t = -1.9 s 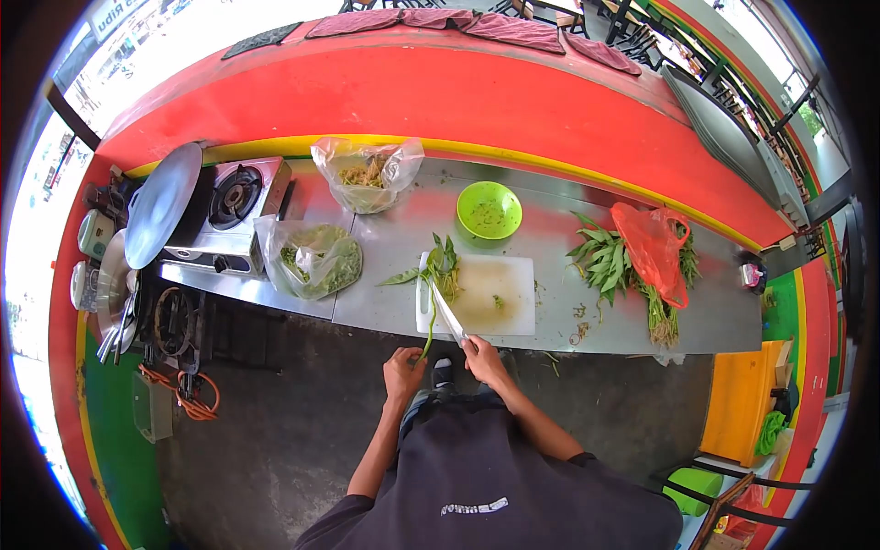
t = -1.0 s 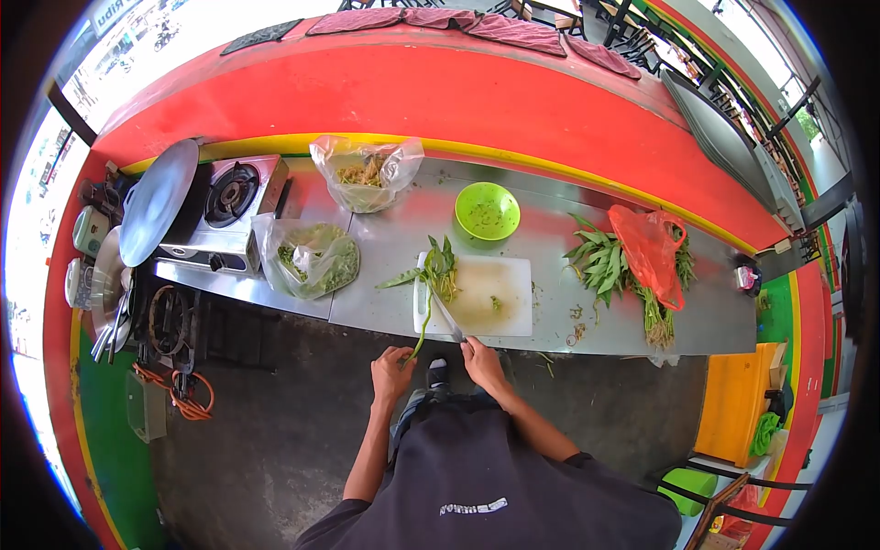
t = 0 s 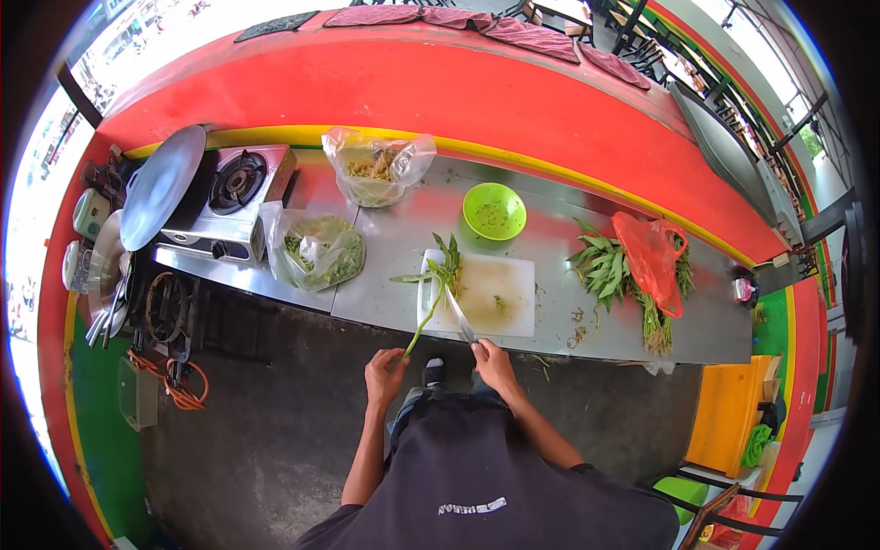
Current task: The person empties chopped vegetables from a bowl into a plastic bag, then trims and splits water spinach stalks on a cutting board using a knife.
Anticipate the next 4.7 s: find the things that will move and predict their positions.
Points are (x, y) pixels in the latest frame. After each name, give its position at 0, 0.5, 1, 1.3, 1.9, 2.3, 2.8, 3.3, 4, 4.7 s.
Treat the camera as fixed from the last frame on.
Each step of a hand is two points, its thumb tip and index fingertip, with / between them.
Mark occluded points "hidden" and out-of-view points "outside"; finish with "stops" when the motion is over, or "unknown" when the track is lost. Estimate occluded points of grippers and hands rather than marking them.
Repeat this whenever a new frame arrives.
kitchen knife: (463, 322) (464, 325) (456, 324) (457, 323) (460, 321) (465, 327) (470, 313) (499, 326) (496, 314) (495, 322)
water spinach stalk: (428, 318) (424, 318) (427, 321) (429, 321) (428, 318) (439, 319) (420, 311) (480, 270) (498, 293) (500, 294)
left hand: (407, 359)/(404, 351) (406, 361)/(402, 353) (409, 365)/(405, 355) (411, 366)/(407, 356) (411, 364)/(408, 355) (414, 363)/(411, 354) (424, 322)/(420, 315) (478, 307)/(470, 287) (472, 319)/(470, 318) (469, 327)/(468, 323)
right hand: (474, 345)/(476, 343) (472, 351)/(471, 352) (469, 346)/(474, 340) (471, 344)/(474, 336) (474, 344)/(476, 336) (475, 345)/(478, 338) (479, 342)/(482, 335) (500, 350)/(498, 350) (496, 341)/(495, 340) (495, 349)/(494, 350)

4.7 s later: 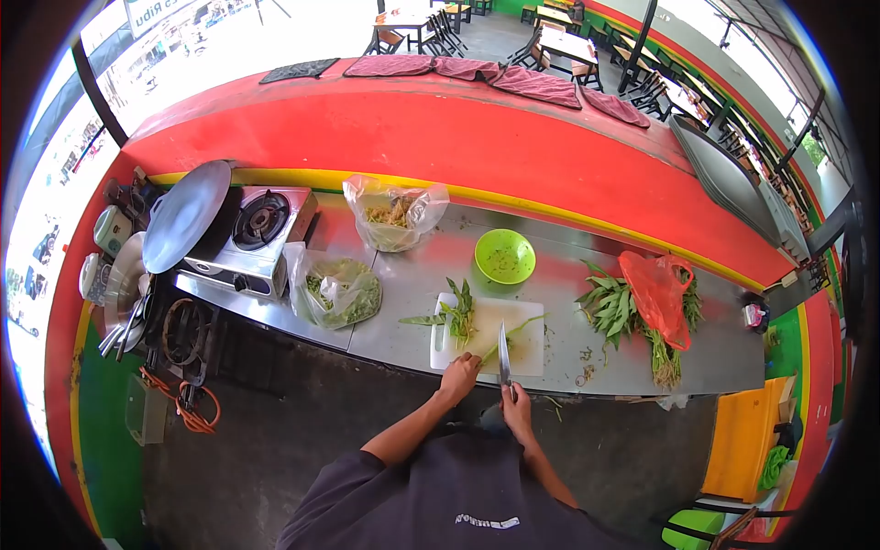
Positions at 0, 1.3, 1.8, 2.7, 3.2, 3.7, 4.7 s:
kitchen knife: (505, 362) (532, 355) (554, 385) (513, 365) (531, 365) (549, 340) (534, 307)
water spinach stalk: (510, 335) (500, 329) (500, 329) (500, 329) (504, 318) (526, 319) (509, 329)
left hand: (480, 366)/(479, 363) (555, 376)/(594, 382) (541, 497)/(686, 484) (476, 361)/(486, 349) (492, 366)/(500, 362) (528, 318)/(533, 311) (509, 322)/(518, 323)
right hand: (504, 387)/(504, 388) (531, 405)/(527, 403) (549, 408)/(547, 406) (503, 387)/(500, 389) (522, 385)/(520, 385) (532, 376)/(533, 368) (518, 355)/(524, 340)

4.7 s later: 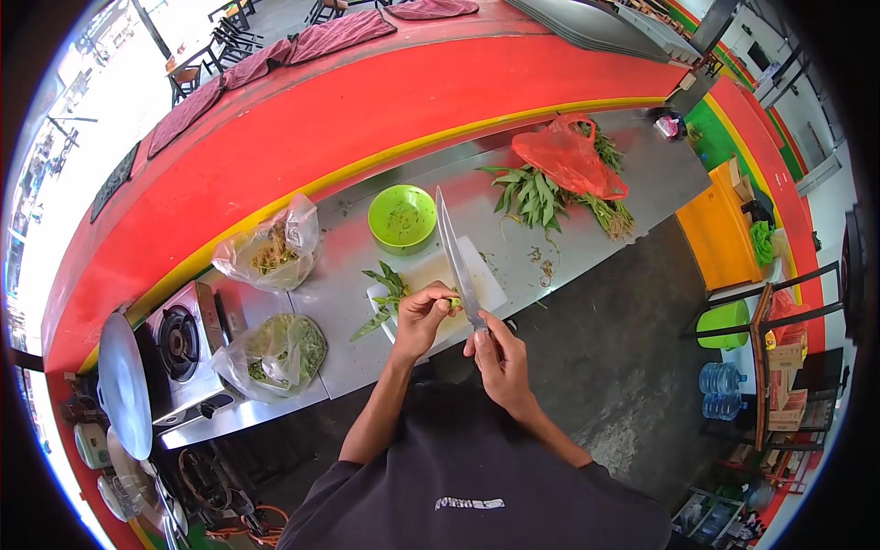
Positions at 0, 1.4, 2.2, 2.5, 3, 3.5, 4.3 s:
kitchen knife: (463, 275) (455, 276) (432, 283) (431, 289) (452, 263) (487, 237) (563, 248)
water spinach stalk: (452, 302) (450, 293) (432, 310) (427, 307) (450, 296) (483, 268) (544, 268)
left hand: (449, 303)/(458, 297) (445, 287)/(456, 286) (428, 306)/(437, 306) (422, 303)/(429, 302) (451, 298)/(454, 294) (487, 277)/(491, 269) (564, 269)/(564, 264)
right hand: (478, 335)/(475, 312) (472, 335)/(471, 309) (455, 348)/(455, 320) (454, 351)/(454, 322) (474, 326)/(470, 300) (521, 287)/(509, 266) (601, 283)/(588, 269)

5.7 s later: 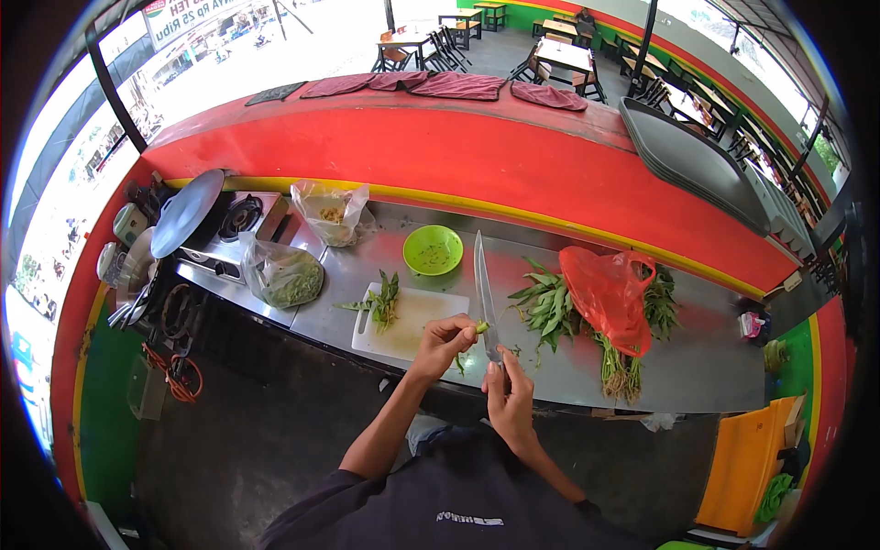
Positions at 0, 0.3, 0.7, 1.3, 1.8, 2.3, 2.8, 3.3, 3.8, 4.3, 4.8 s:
right hand: (491, 367)/(493, 348) (490, 366)/(492, 347) (498, 361)/(501, 343) (492, 364)/(496, 346) (490, 363)/(493, 345) (492, 361)/(494, 342) (496, 359)/(500, 338) (497, 358)/(503, 333) (497, 355)/(503, 333) (496, 347)/(501, 327) (493, 349)/(499, 328)

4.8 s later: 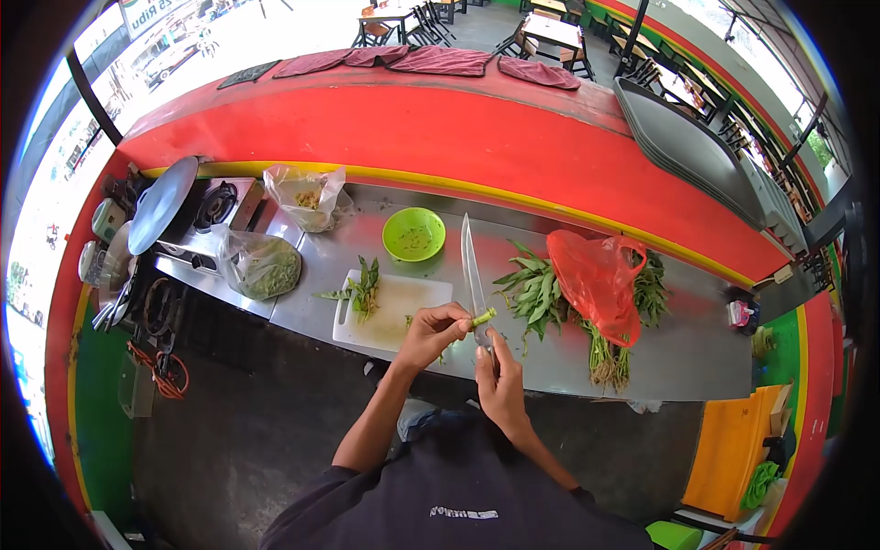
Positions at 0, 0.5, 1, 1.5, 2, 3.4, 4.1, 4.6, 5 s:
kitchen knife: (476, 291) (472, 296) (473, 298) (471, 299) (484, 298) (391, 321) (373, 330) (362, 316) (368, 311)
water spinach stalk: (474, 323) (471, 316) (473, 326) (471, 332) (480, 332) (370, 345) (362, 356) (358, 340) (365, 334)
left hand: (469, 324)/(473, 327) (463, 319)/(469, 326) (465, 327)/(470, 332) (461, 336)/(465, 340) (471, 335)/(476, 335) (361, 337)/(373, 337) (353, 357)/(359, 363) (349, 341)/(352, 349) (356, 335)/(358, 344)
right hand: (479, 352)/(485, 329) (477, 354)/(483, 332) (475, 357)/(480, 335) (472, 359)/(478, 336) (482, 357)/(488, 335) (365, 371)/(384, 355) (348, 379)/(367, 365) (342, 367)/(362, 353) (348, 362)/(369, 349)

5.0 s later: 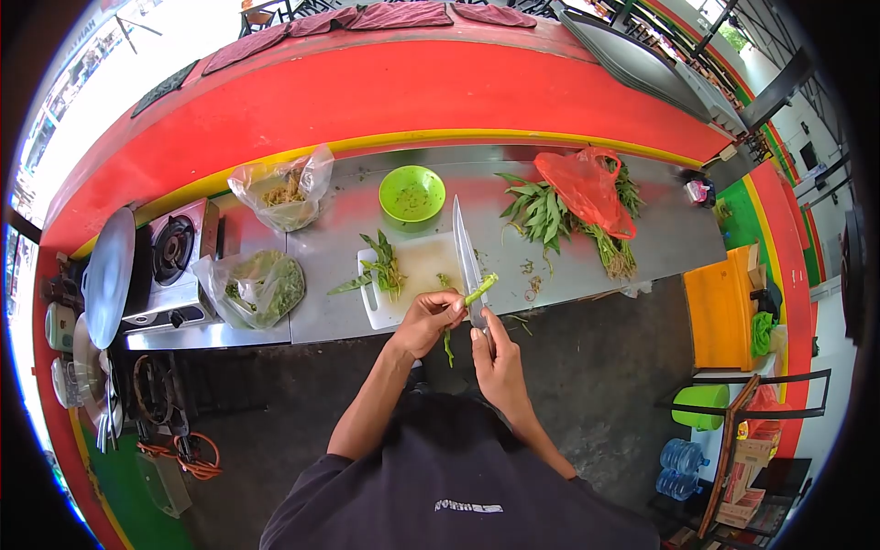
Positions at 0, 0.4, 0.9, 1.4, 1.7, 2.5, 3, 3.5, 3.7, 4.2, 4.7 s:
kitchen knife: (470, 272) (462, 275) (460, 265) (454, 289) (465, 293) (456, 293) (457, 297) (452, 288) (445, 295) (449, 291) (432, 301)
water spinach stalk: (469, 298) (459, 288) (459, 296) (456, 295) (468, 310) (458, 306) (459, 307) (457, 309) (447, 301) (446, 301) (436, 301)
left hand: (461, 303)/(464, 311) (450, 293)/(455, 299) (451, 301)/(458, 310) (446, 303)/(452, 312) (460, 314)/(461, 324) (448, 311)/(455, 315) (448, 316)/(452, 323) (446, 318)/(453, 322) (438, 311)/(445, 316) (434, 311)/(441, 317) (424, 312)/(432, 318)
right hand: (476, 332)/(482, 310) (472, 333)/(477, 310) (466, 325)/(472, 302) (466, 344)/(470, 322) (472, 347)/(476, 328) (465, 347)/(469, 327) (465, 355)/(469, 334) (460, 348)/(465, 327) (453, 352)/(459, 330) (453, 351)/(459, 330) (442, 354)/(446, 334)

